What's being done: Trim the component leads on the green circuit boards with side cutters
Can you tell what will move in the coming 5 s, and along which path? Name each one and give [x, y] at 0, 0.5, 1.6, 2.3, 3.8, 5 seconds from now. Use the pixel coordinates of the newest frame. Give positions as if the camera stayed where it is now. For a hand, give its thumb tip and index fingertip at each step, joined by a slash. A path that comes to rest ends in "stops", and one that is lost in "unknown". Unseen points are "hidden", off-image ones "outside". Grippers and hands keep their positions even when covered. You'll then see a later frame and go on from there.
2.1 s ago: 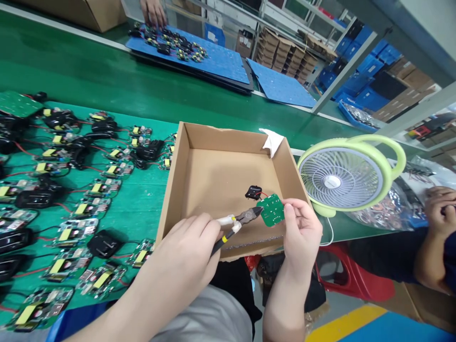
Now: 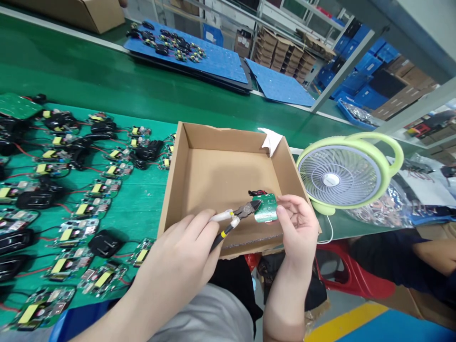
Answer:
left hand: [213, 235]/[224, 223] [214, 233]/[222, 226] [210, 234]/[219, 234] [201, 236]/[219, 235] [209, 227]/[212, 234] [212, 232]/[215, 226]
right hand: [277, 205]/[279, 199] [276, 207]/[282, 203] [270, 215]/[274, 213] [270, 214]/[273, 215] [269, 210]/[271, 212] [268, 211]/[270, 212]

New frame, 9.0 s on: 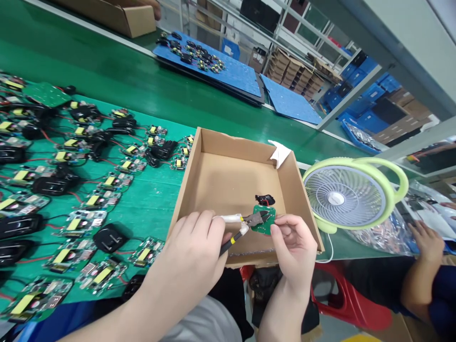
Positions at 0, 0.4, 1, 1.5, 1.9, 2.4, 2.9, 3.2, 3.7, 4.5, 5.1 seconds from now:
left hand: [217, 236]/[222, 236] [215, 238]/[222, 239] [210, 242]/[223, 241] [215, 235]/[220, 237] [216, 237]/[223, 236] [217, 238]/[223, 241] [217, 239]/[223, 245] [217, 236]/[221, 235] [214, 240]/[223, 241] [216, 234]/[222, 235] [216, 237]/[222, 240]
right hand: [272, 225]/[275, 224] [272, 227]/[274, 226] [273, 228]/[273, 229] [276, 224]/[276, 226] [274, 225]/[275, 227] [271, 227]/[272, 228] [270, 227]/[270, 229] [268, 227]/[269, 228] [268, 230]/[268, 231] [276, 225]/[278, 227] [274, 228]/[276, 229]

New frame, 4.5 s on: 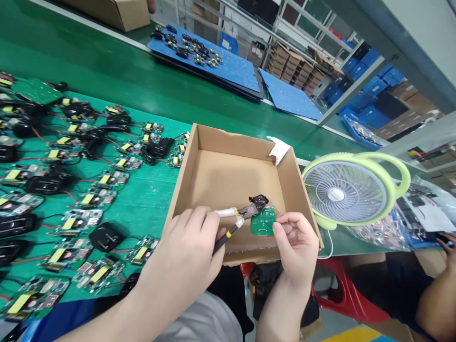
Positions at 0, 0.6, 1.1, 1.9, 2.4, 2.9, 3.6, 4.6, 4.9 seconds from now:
green circuit board with wired black plug: [263, 221] [261, 224] [264, 220] [268, 221] [269, 221] [272, 219] [274, 217] [265, 218] [264, 218]
right hand: [274, 222]/[276, 224] [272, 225]/[274, 226] [276, 221]/[277, 224] [281, 221]/[283, 225] [282, 221]/[284, 225] [285, 215]/[284, 216] [286, 215]/[283, 212] [276, 222]/[273, 217] [275, 221]/[272, 216]

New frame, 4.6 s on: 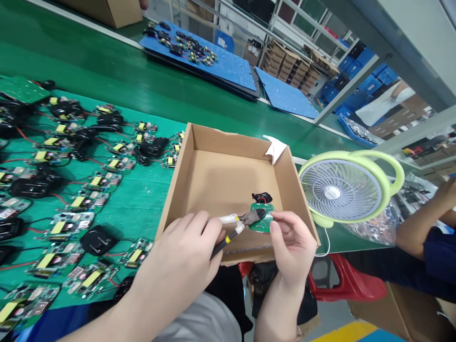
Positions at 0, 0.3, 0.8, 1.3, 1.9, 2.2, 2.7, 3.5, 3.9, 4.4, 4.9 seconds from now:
green circuit board with wired black plug: [261, 218] [261, 217] [262, 216] [262, 216] [262, 217] [263, 216] [263, 216] [263, 216] [274, 215] [264, 219] [262, 220]
right hand: [273, 221]/[270, 216] [272, 220]/[269, 215] [272, 220]/[269, 215] [273, 221]/[271, 216] [273, 222]/[271, 216] [274, 221]/[272, 216] [274, 222]/[273, 215] [275, 221]/[273, 216] [287, 215]/[283, 213] [275, 222]/[274, 220] [274, 223]/[271, 222]

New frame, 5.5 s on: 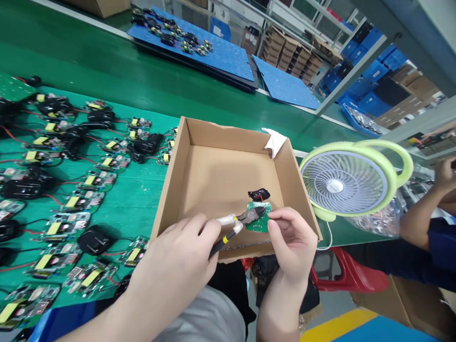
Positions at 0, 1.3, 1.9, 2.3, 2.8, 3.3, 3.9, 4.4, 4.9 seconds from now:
side cutters with yellow-black taped handles: [238, 221] [234, 211] [234, 212] [235, 213] [239, 220] stops
green circuit board with wired black plug: [259, 218] [268, 209] [281, 208] [279, 204] [272, 198] [269, 201] stops
right hand: [271, 219]/[268, 218] [279, 216]/[280, 211] [282, 214]/[301, 194] [290, 209]/[287, 200] [279, 209]/[277, 200] [277, 214]/[273, 203] [276, 213]/[271, 202] stops

